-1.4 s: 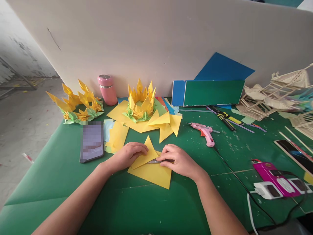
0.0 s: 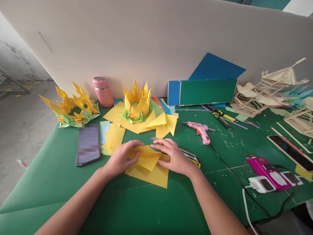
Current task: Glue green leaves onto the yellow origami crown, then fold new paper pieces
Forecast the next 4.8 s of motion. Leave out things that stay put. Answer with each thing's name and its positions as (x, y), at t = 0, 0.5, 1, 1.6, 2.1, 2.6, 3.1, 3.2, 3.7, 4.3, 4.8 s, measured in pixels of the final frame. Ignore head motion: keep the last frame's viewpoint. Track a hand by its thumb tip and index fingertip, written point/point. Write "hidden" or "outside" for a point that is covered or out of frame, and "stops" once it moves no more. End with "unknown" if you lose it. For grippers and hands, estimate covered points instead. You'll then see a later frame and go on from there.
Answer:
folded yellow paper triangle: (147, 158) (164, 127) (168, 127) stops
yellow paper sheet: (152, 174) (152, 174) (149, 166) (148, 167) (150, 165) (149, 161) (141, 157) (140, 157) (145, 166) (148, 164) (148, 163)
left hand: (137, 152)/(142, 147) (120, 136)/(123, 134) (145, 160)/(141, 143) (144, 160)/(144, 143) (140, 150)/(141, 139) (140, 146)/(133, 140) (136, 140)/(129, 142) (135, 139)/(131, 142) (145, 149)/(138, 146) (149, 154)/(142, 148) (149, 154)/(142, 150)
right hand: (158, 158)/(150, 147) (172, 136)/(172, 130) (167, 141)/(162, 134) (148, 161)/(142, 148) (152, 152)/(151, 151) (157, 146)/(153, 144) (151, 154)/(140, 155) (149, 156)/(140, 154) (149, 155)/(147, 152) (149, 152)/(152, 156) (150, 150)/(151, 152)

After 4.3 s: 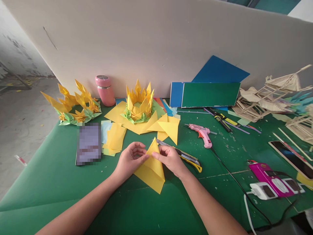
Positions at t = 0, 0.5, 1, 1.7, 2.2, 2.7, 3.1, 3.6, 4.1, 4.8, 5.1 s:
yellow paper sheet: (152, 168) (153, 167) (153, 167) (154, 174) (154, 177) (153, 181) (153, 169) (148, 156) (146, 142) (148, 158) (143, 162)
left hand: (151, 155)/(144, 149) (151, 155)/(144, 151) (149, 155)/(147, 155) (149, 160)/(156, 161) (147, 162)/(158, 158) (147, 165)/(160, 162) (145, 159)/(154, 148) (142, 151)/(145, 135) (135, 140)/(128, 125) (142, 144)/(143, 144) (144, 148)/(140, 141)
right hand: (151, 153)/(153, 157) (152, 151)/(153, 153) (152, 151)/(155, 154) (156, 147)/(155, 151) (156, 148)/(154, 149) (164, 141)/(159, 144) (154, 149)/(156, 155) (154, 152)/(160, 157) (167, 143)/(166, 148) (157, 158)/(146, 159) (155, 163)/(146, 166)

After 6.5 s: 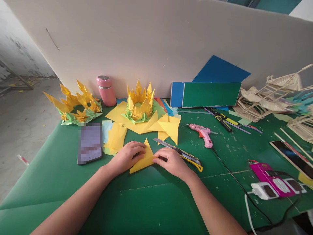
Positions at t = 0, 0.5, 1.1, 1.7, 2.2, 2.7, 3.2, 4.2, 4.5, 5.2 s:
yellow and black utility knife: (180, 153) (180, 153) (180, 153) (180, 153) (180, 153) (180, 153) (180, 153) (172, 156) stops
left hand: (145, 153)/(147, 154) (144, 159)/(145, 155) (143, 162)/(144, 161) (143, 161)/(145, 161) (142, 161)/(149, 159) (142, 161)/(147, 159) (141, 159)/(147, 159) (144, 158)/(146, 162) (141, 154)/(147, 159) (142, 155)/(148, 160)
right hand: (152, 159)/(155, 163) (151, 157)/(156, 161) (150, 158)/(155, 159) (154, 158)/(158, 160) (155, 161)/(158, 163) (147, 164)/(150, 169) (140, 163)/(144, 169) (166, 157)/(160, 156) (165, 159)/(159, 158) (163, 158)/(163, 162)

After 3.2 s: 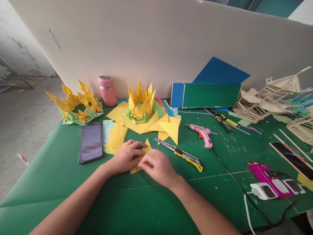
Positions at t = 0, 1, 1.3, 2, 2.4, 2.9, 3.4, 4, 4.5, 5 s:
yellow and black utility knife: (179, 153) (172, 156) (171, 156) (170, 156) (166, 159) (164, 162) (160, 166) (169, 157) (188, 154) (198, 157)
yellow paper sheet: (143, 155) (148, 156) (148, 155) (148, 155) (147, 156) (147, 156) (147, 157) (147, 157) (149, 150) (150, 149)
left hand: (141, 158)/(148, 158) (145, 157)/(146, 161) (142, 154)/(147, 158) (142, 154)/(148, 159) (142, 154)/(148, 159) (142, 155)/(147, 160) (142, 155)/(147, 159) (144, 156)/(149, 155) (145, 157)/(150, 155) (143, 147)/(140, 135)
right hand: (140, 163)/(144, 168) (166, 157)/(160, 156) (165, 158)/(159, 157) (163, 157)/(163, 161) (159, 159)/(158, 163) (158, 163)/(156, 166) (154, 167)/(151, 168) (167, 159)/(161, 157) (172, 152)/(166, 145) (160, 150)/(161, 156)

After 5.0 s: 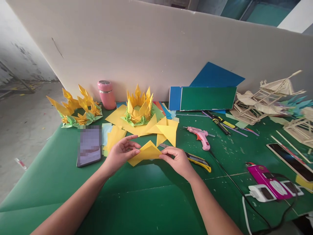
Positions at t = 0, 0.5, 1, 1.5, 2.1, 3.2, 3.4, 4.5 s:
yellow paper sheet: (148, 151) (159, 138) (162, 137) (160, 139) (159, 140) (142, 159) stops
narrow yellow paper strip: (135, 161) (135, 161) (142, 149) (120, 134) (120, 132) (114, 140) stops
left hand: (142, 150)/(138, 138) (140, 148)/(141, 144) (135, 151)/(140, 144) (125, 142)/(127, 137) (122, 140)/(124, 133) (142, 151)/(144, 150) (142, 151)/(146, 151) (145, 158)/(148, 155)
right hand: (158, 153)/(159, 159) (168, 145)/(168, 148) (174, 144)/(172, 148) (172, 144)/(170, 149) (170, 145)/(169, 149) (151, 152)/(154, 152) (152, 150)/(155, 152) (148, 165)/(146, 169)

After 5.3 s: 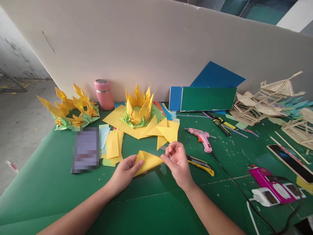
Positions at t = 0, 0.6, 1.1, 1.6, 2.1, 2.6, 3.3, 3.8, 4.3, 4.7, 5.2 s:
yellow paper sheet: (146, 161) (144, 157) (144, 156) (151, 165) (144, 159) (143, 157) (150, 162) (151, 166) (150, 167) (150, 168) (150, 170)
left hand: (149, 161)/(146, 165) (144, 156)/(145, 158) (142, 155)/(144, 155) (148, 164)/(143, 163) (139, 154)/(135, 156) (136, 152)/(131, 154) (145, 160)/(141, 160) (147, 161)/(143, 163) (147, 160)/(141, 166) (147, 161)/(140, 166) (150, 164)/(140, 171)
right hand: (162, 154)/(168, 148) (169, 156)/(181, 153) (164, 151)/(165, 149) (149, 164)/(146, 160) (155, 158)/(150, 159) (168, 165)/(164, 175) (150, 163)/(145, 161) (150, 160)/(148, 162) (148, 163)/(146, 162) (149, 161)/(146, 163) (149, 162)/(149, 169)

